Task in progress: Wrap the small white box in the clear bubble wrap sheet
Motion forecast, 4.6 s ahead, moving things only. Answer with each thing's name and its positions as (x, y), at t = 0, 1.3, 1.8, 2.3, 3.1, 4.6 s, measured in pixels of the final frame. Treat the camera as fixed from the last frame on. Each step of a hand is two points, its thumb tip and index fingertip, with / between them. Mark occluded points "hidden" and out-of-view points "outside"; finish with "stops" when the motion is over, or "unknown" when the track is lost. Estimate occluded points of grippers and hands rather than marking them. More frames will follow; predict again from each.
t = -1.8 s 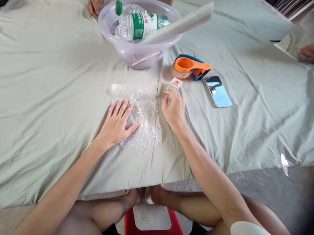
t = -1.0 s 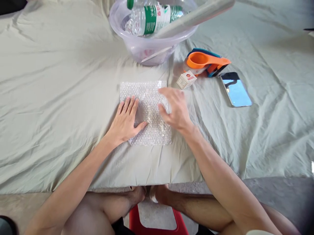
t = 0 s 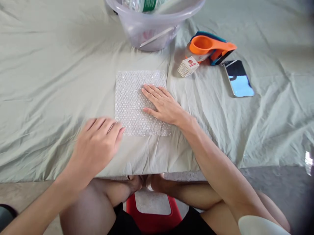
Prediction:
small white box with red logo: (188, 67) (188, 67) (189, 65) (202, 70) (212, 62) (145, 91)
left hand: (122, 130)/(125, 126) (130, 100)/(130, 85) (131, 101)/(130, 85) (132, 101)/(130, 84) (132, 100)/(130, 85) (123, 97)/(121, 79)
right hand: (141, 110)/(139, 89) (150, 98)/(150, 83) (176, 78)/(178, 71) (192, 67)/(192, 66) (226, 55)/(214, 55) (145, 100)/(149, 95)

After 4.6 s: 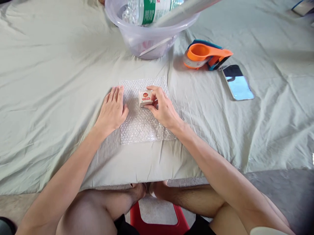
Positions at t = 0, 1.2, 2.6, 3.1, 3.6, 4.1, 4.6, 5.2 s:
clear bubble wrap sheet: (146, 112) (146, 115) (147, 114) (148, 115) (148, 117) (150, 123) stops
small white box with red logo: (146, 98) (144, 99) hidden hidden (144, 105) hidden hidden hidden
left hand: (125, 104)/(122, 87) (133, 97)/(122, 82) (145, 99)/(139, 96) (146, 104)/(141, 87) (144, 101)/(140, 84) (149, 100)/(144, 94) (135, 108)/(146, 106) (138, 115)/(145, 104)
right hand: (146, 106)/(150, 102) (153, 98)/(149, 96) (151, 99)/(145, 102) (147, 100)/(150, 91) (145, 99)/(145, 97) (147, 97)/(145, 99) (157, 107)/(143, 103) (152, 113)/(143, 100)

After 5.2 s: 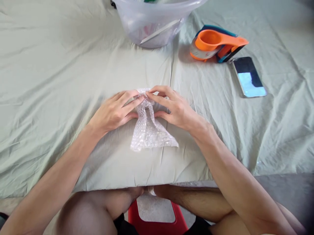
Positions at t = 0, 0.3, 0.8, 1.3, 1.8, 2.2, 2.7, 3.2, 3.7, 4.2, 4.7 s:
clear bubble wrap sheet: (150, 122) (147, 119) (153, 114) (147, 95) (143, 95) (143, 97) (146, 102) (144, 107) (145, 108) (147, 110) (148, 106)
left hand: (137, 111)/(145, 99) (140, 105)/(145, 102) (145, 112)/(145, 106) (149, 103)/(146, 99) (146, 97)/(133, 77) (145, 97)/(138, 98) (143, 101)/(145, 98) (148, 118)/(145, 87) (144, 118)/(145, 89) (146, 119)/(148, 95) (149, 113)/(143, 96)
right hand: (153, 110)/(143, 95) (150, 104)/(145, 100) (152, 102)/(154, 106) (149, 108)/(150, 107) (149, 102)/(151, 98) (150, 102)/(151, 103) (148, 105)/(145, 99) (148, 105)/(142, 98) (142, 118)/(142, 100) (146, 117)/(144, 102) (148, 114)/(144, 103)

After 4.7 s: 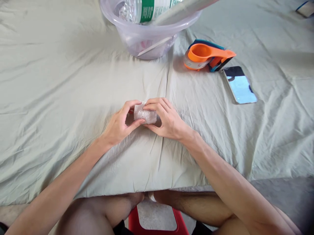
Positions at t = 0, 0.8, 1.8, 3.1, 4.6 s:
left hand: (145, 120)/(140, 104) (145, 125)/(156, 118) (149, 127)/(156, 114) (148, 121)/(151, 115) (144, 122)/(150, 116)
right hand: (145, 121)/(141, 112) (162, 113)/(151, 111) (149, 109)/(150, 109) (148, 108)/(149, 112) (148, 118)/(148, 107)

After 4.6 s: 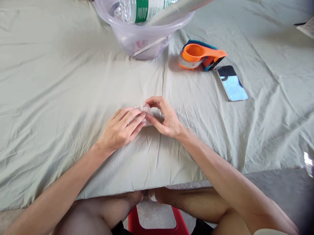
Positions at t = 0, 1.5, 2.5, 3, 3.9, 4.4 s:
right hand: (145, 117)/(145, 106) (234, 178)/(241, 175) unknown

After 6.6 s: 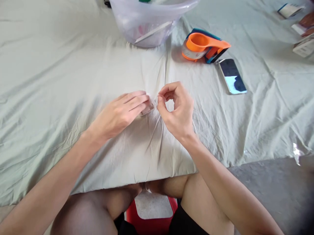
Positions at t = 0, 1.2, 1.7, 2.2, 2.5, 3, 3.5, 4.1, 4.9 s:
piece of clear tape: (155, 101) (158, 102) (160, 105) (162, 109) (160, 109) (154, 97) (148, 102) hidden hidden
left hand: (138, 107)/(152, 106) (156, 113)/(154, 108) (146, 104)/(149, 108) (145, 103)/(150, 107) (147, 104)/(150, 102) (136, 103)/(150, 99) (142, 105)/(151, 106) (141, 103)/(154, 98) (138, 102)/(156, 96)
right hand: (160, 98)/(161, 98) (161, 103)/(160, 96) (159, 106)/(159, 99) (164, 106)/(164, 106) (164, 105)/(167, 108) (164, 95)/(162, 96) (157, 105)/(149, 104) (157, 108)/(147, 110) (158, 108)/(147, 110)

